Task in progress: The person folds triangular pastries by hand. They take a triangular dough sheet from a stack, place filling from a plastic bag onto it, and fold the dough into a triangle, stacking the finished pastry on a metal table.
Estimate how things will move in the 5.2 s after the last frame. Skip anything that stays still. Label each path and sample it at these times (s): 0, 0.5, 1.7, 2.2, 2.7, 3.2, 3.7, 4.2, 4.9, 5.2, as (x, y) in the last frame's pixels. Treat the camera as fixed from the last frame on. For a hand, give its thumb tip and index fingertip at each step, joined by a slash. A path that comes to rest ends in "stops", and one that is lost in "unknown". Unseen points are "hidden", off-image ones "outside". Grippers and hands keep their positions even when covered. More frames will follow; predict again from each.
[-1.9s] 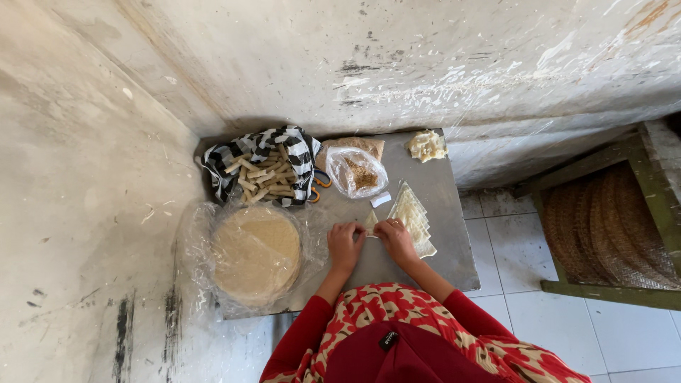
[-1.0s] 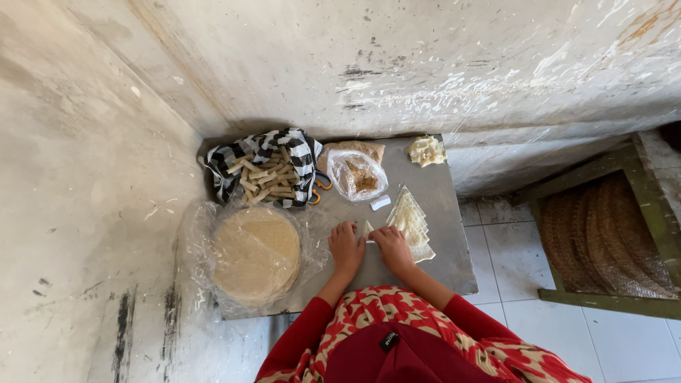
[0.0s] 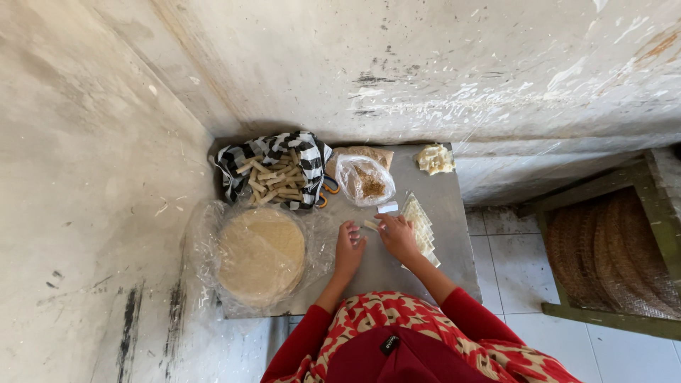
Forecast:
small white plastic scoop: (387, 207) (387, 207) (379, 208) (377, 193) (375, 188) (366, 181) (374, 185) (389, 232) stops
triangular dough sheet: (370, 226) (297, 190) hidden hidden hidden hidden hidden hidden hidden hidden
triangular dough sheet: hidden (412, 248) (378, 244) (380, 247) (379, 245) (381, 247) (380, 245) stops
left hand: (366, 238)/(354, 224) (300, 186)/(289, 177) (372, 254)/(360, 248) (369, 250)/(363, 248) (368, 248)/(363, 247) (369, 249)/(364, 249) (372, 256)/(360, 248) (371, 260)/(359, 248) (370, 263)/(363, 256) (371, 260)/(363, 256)
right hand: (380, 229)/(377, 217) (409, 265)/(410, 256) (381, 213)/(378, 207) (383, 192)/(385, 189) (383, 194)/(382, 190) (371, 189)/(372, 186) (376, 188)/(379, 185) (395, 232)/(397, 227) (388, 252)/(379, 245) (402, 233)/(401, 231)

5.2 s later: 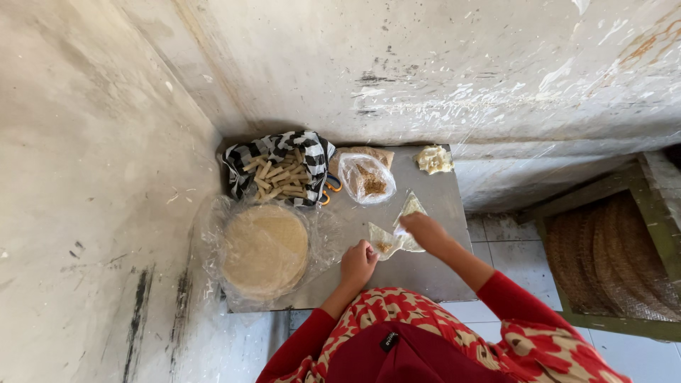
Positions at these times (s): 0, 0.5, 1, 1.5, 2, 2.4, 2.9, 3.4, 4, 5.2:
small white plastic scoop: (399, 229) (438, 203) stops
triangular dough sheet: (382, 242) (376, 243) (377, 242) (376, 242) (375, 241) (374, 237) (372, 234) (375, 235) (375, 234) (374, 216)
left hand: (377, 255)/(369, 250) (362, 252)/(358, 244) (367, 257)/(363, 240) (369, 265)/(366, 249) (369, 261)/(370, 253) (369, 252)/(367, 248) (367, 244)/(363, 239) (370, 246)/(366, 243) (369, 244)/(366, 241) (364, 231)/(360, 217)
right hand: (408, 228)/(407, 226) (443, 207)/(448, 205) (391, 247)/(395, 243) (387, 254)/(391, 245) (383, 251)/(386, 243) (378, 254)/(379, 239) (373, 243)/(380, 232) (379, 247)/(381, 243) (377, 248)/(379, 243) (398, 223)/(385, 207)

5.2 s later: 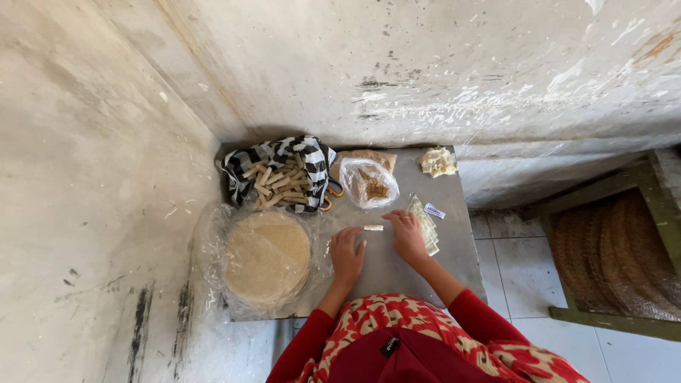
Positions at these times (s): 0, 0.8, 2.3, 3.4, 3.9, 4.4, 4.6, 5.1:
small white plastic scoop: (434, 212) (434, 212) (377, 186) (380, 199) (372, 238) (378, 230) (391, 207) (396, 207)
triangular dough sheet: (373, 228) (295, 188) hidden hidden hidden hidden hidden hidden
triangular dough sheet: hidden (424, 232) (380, 233) (372, 235) (367, 239) (368, 241) (368, 238) (369, 235)
left hand: (364, 243)/(359, 228) (296, 193)/(292, 190) (369, 248)/(367, 229) (367, 248)/(356, 232) (365, 255)/(356, 236) (362, 255)/(352, 238) (366, 258)/(354, 237) (367, 254)/(367, 245)
right hand: (398, 233)/(385, 217) (437, 237)/(436, 235) (386, 195)/(384, 195) (388, 201)/(387, 199) (385, 243)/(384, 244) (388, 227)/(385, 224) (393, 216)/(391, 211) (381, 239)/(383, 234)

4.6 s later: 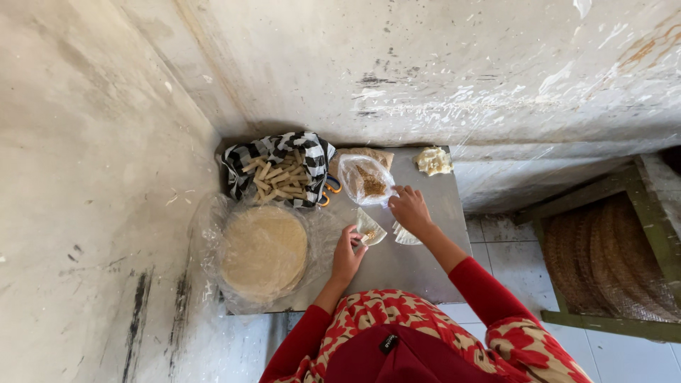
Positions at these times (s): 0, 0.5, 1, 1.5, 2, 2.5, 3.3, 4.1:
triangular dough sheet: (368, 229) (369, 225) (368, 222) (370, 219) (367, 219) (368, 230) (364, 220) (310, 182)
left hand: (366, 248)/(355, 227) (366, 243)/(367, 235) (363, 231)/(362, 228) (365, 234)/(364, 228) (364, 225)/(360, 224) (366, 235)/(361, 235) (359, 232)/(355, 220) (309, 187)/(307, 184)
right hand: (393, 208)/(391, 203) (380, 230)/(383, 225) (374, 231)/(374, 227) (377, 234)/(374, 226) (376, 226)/(374, 221) (373, 235)/(375, 231) (380, 223)/(368, 203) (409, 244)/(410, 237)

